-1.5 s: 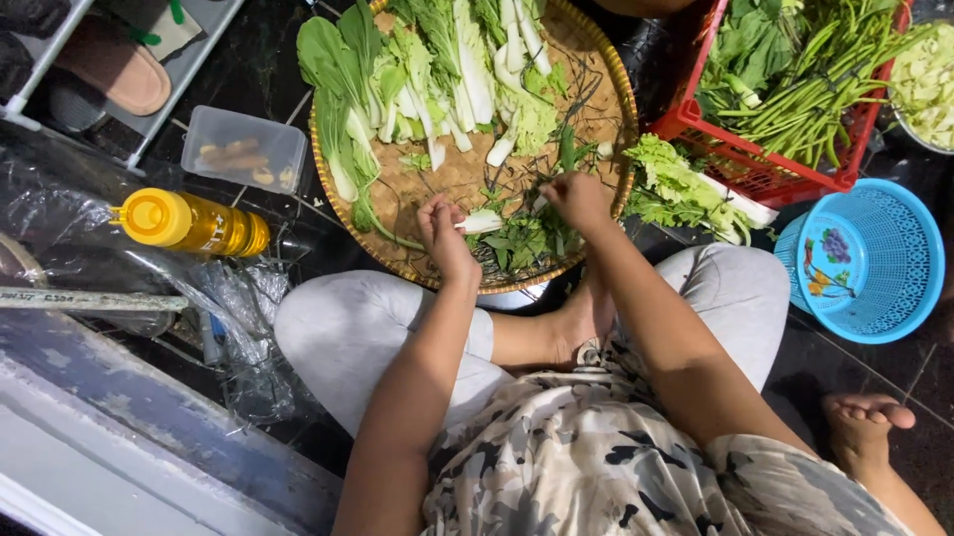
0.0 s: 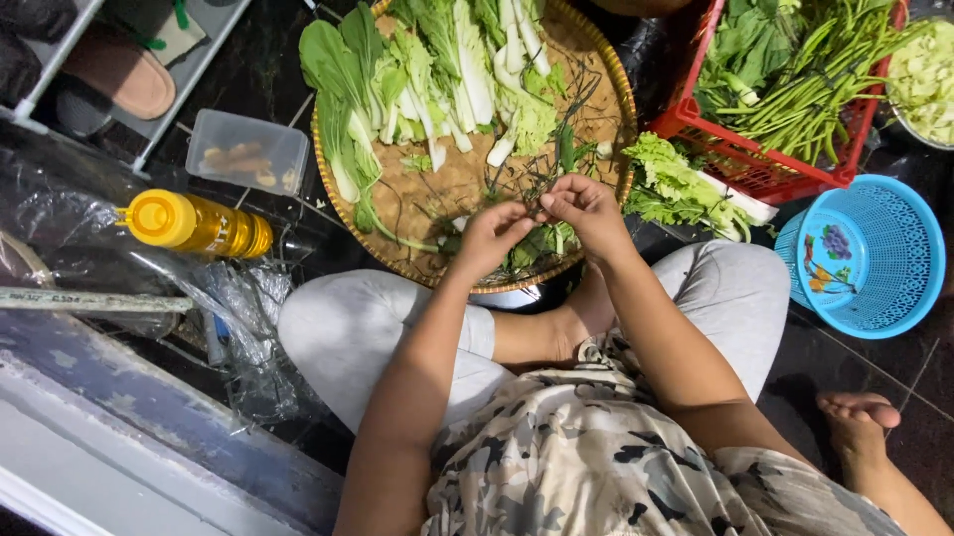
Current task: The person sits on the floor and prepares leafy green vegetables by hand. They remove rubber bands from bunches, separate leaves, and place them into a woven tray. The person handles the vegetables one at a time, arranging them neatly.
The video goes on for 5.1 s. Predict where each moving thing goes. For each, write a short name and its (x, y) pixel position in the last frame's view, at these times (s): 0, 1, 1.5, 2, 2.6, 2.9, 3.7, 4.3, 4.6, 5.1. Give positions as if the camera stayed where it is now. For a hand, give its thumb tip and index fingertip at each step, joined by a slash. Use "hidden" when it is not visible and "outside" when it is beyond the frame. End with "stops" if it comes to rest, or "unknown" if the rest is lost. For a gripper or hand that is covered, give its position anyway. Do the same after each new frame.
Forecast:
thin black tie band: (537, 208) (539, 209) (528, 219) (510, 216) (517, 213) (528, 215) stops
left hand: (532, 221)/(532, 211) (537, 217)/(534, 206) (531, 210)/(530, 203) (495, 190)/(491, 192) (504, 196)/(499, 191) (522, 205)/(519, 205) (534, 216)/(529, 211) (526, 213)/(526, 214) stops
right hand: (540, 199)/(546, 194) (538, 205)/(546, 207) (526, 235)/(530, 230) (529, 232)/(530, 230) (541, 210)/(541, 210) (538, 215)/(537, 216) (541, 215)/(537, 218) (534, 221)/(533, 219) (542, 210)/(539, 209) (531, 219)/(536, 208)

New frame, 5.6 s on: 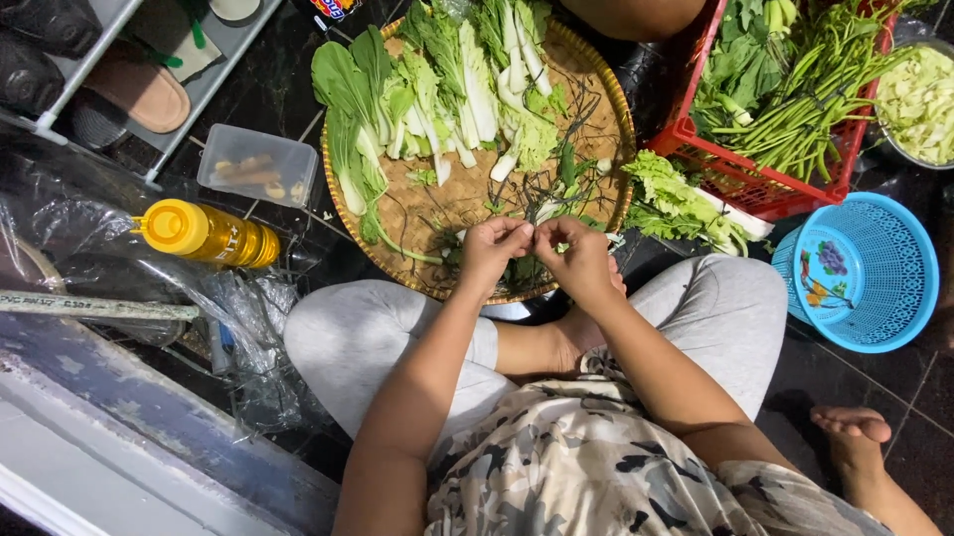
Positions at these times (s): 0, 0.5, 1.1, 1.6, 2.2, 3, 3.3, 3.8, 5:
thin black tie band: (534, 228) (533, 229) (537, 227) (572, 213) (547, 237) (758, 368) (754, 349) hidden hidden
bunch of cabbage and bok choy leaves: (522, 48) (522, 48) (522, 48) (522, 48) (522, 48) (522, 48) (522, 48) (522, 48) (515, 11)
left hand: (531, 226)/(529, 224) (530, 234)/(529, 227) (521, 228)/(523, 224) (460, 205)/(459, 209) (542, 247)/(542, 242) (717, 345)/(708, 340) (672, 336)/(669, 312) (507, 193)/(507, 186) (477, 158)/(481, 161)
right hand: (534, 236)/(536, 235) (535, 234)/(535, 227) (549, 227)/(547, 227) (694, 175)/(697, 192) (543, 241)/(540, 224) (772, 395)/(771, 398) (822, 383)/(838, 385) (619, 217)/(624, 199) (547, 38)/(562, 25)

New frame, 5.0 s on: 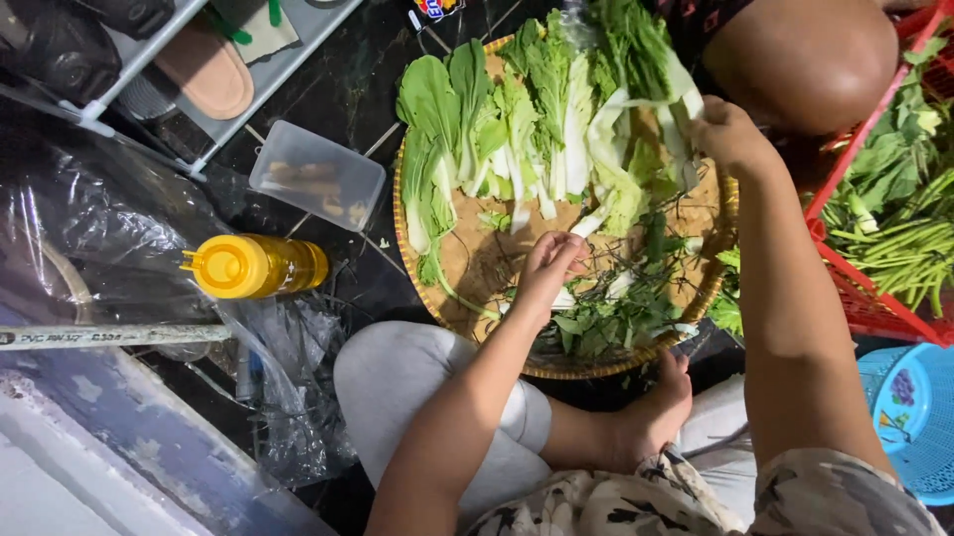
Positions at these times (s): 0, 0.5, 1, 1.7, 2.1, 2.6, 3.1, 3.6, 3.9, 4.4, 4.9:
bunch of cabbage and bok choy leaves: (656, 74) (585, 187) (553, 248) (481, 212) (475, 224) (514, 253) (528, 237) (466, 235) (470, 226) (520, 225) (587, 296)
left hand: (579, 243)/(579, 244) (564, 242)/(573, 241) (562, 246)/(579, 238) (508, 225)/(501, 203) (482, 216)/(489, 220) (541, 231)/(546, 225) (554, 233)/(548, 221) (497, 218)/(485, 213) (497, 214)/(499, 217) (549, 234)/(539, 225) (602, 276)/(619, 285)
right hand: (690, 121)/(706, 102) (617, 266)/(597, 259) (703, 240)/(719, 192) (641, 311)/(638, 297) (588, 245)/(581, 227) (774, 147)/(773, 136) (563, 252)/(568, 253) (530, 313)/(532, 295) (602, 191)/(618, 177) (701, 200)/(700, 179) (606, 296)/(613, 273)

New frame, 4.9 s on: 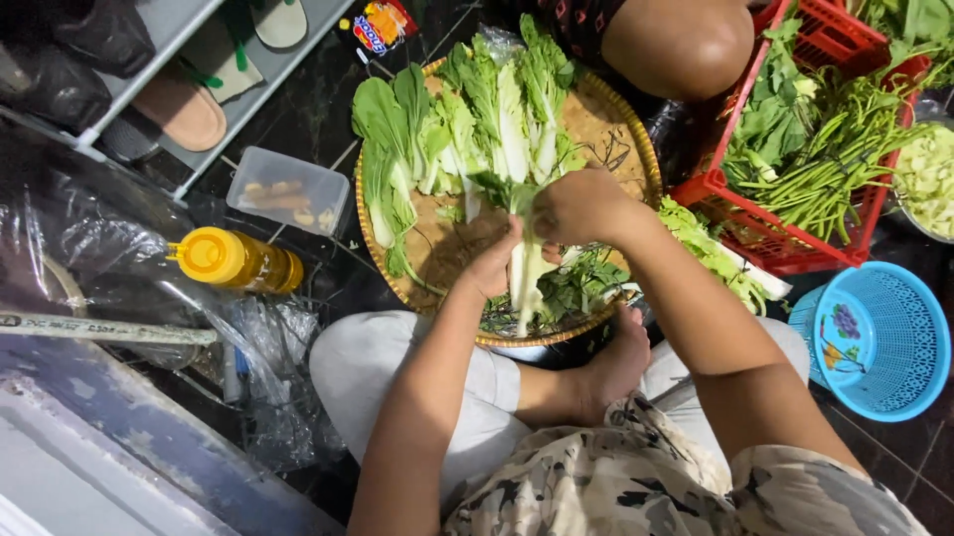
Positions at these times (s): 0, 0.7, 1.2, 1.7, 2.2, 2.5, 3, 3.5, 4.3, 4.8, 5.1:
thin black tie band: hidden hidden hidden (839, 437) (850, 474) (858, 481) (886, 495) (926, 531) (871, 499) (877, 498) (882, 497)
bunch of cabbage and bok choy leaves: (525, 238) (518, 236) (566, 236) (940, 376) (809, 408) (827, 424) stops
left hand: (529, 212)/(549, 224) (525, 210)/(543, 240) (575, 261)/(563, 288) (722, 409)/(727, 371) (744, 438)/(743, 435) (748, 439)/(750, 436) (755, 436)/(757, 435) (807, 473)/(807, 471) (776, 446)/(778, 429) (787, 449)/(793, 446) (793, 447)/(801, 444)
right hand: (539, 233)/(545, 217) (525, 192)/(528, 164) (575, 295)/(571, 269) (893, 407)/(890, 383) (764, 438)/(776, 437) (794, 471)/(809, 455) (823, 476)/(821, 476) (836, 475)/(836, 476) (799, 463)/(800, 453) (796, 451)/(796, 442) (793, 452)/(787, 448)

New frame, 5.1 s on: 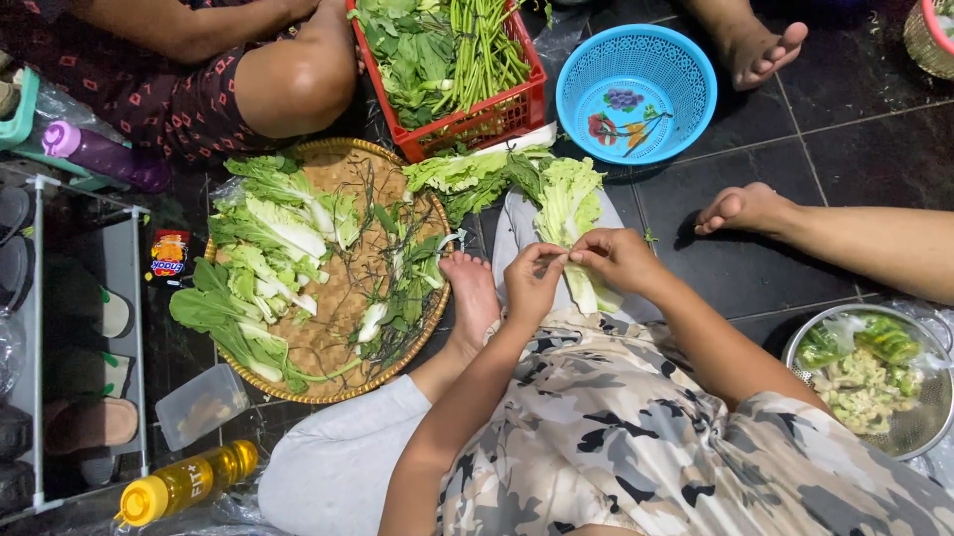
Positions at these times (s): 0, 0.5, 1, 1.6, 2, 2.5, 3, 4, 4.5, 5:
left hand: (565, 257)/(564, 251) (564, 252)/(561, 246) (552, 253)/(549, 248) (558, 259)/(556, 257) (583, 274)/(581, 250) (579, 258)/(580, 252) (573, 254)/(577, 251) stops
right hand: (573, 258)/(572, 258) (576, 264)/(573, 256) (594, 243)/(597, 240) (603, 241)/(603, 244) (582, 256)/(582, 252) (584, 266)/(587, 260) (581, 242)/(586, 240) (576, 249)/(579, 246) stops

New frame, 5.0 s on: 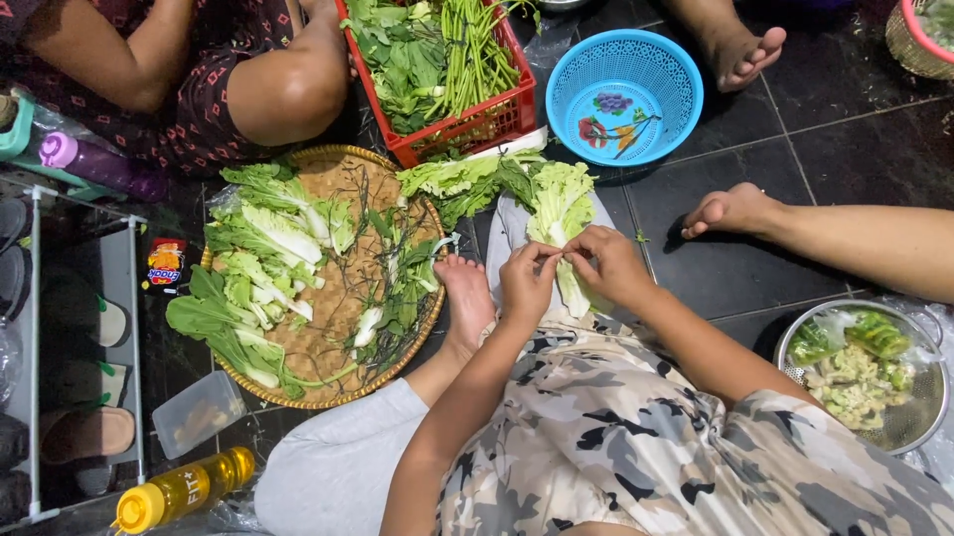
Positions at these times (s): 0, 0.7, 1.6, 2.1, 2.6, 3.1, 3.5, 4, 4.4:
bunch of cabbage and bok choy leaves: (562, 223) (562, 223) (562, 223) (562, 223) (562, 223) (566, 229) (517, 165) (482, 163) (462, 161)
left hand: (560, 256)/(559, 253) (557, 255)/(555, 249) (545, 252)/(543, 251) (547, 250)/(545, 249) (545, 250)/(544, 250) (509, 304)/(495, 295) (488, 318)/(449, 311) (485, 307)/(454, 306) (472, 330)/(446, 315)
right hand: (568, 255)/(568, 254) (569, 262)/(570, 258) (579, 260)/(584, 257) (577, 262)/(584, 263) (583, 267)/(591, 270) (564, 273)/(590, 265) (530, 188)/(527, 168) (505, 172)/(516, 152) (486, 182)/(486, 165)

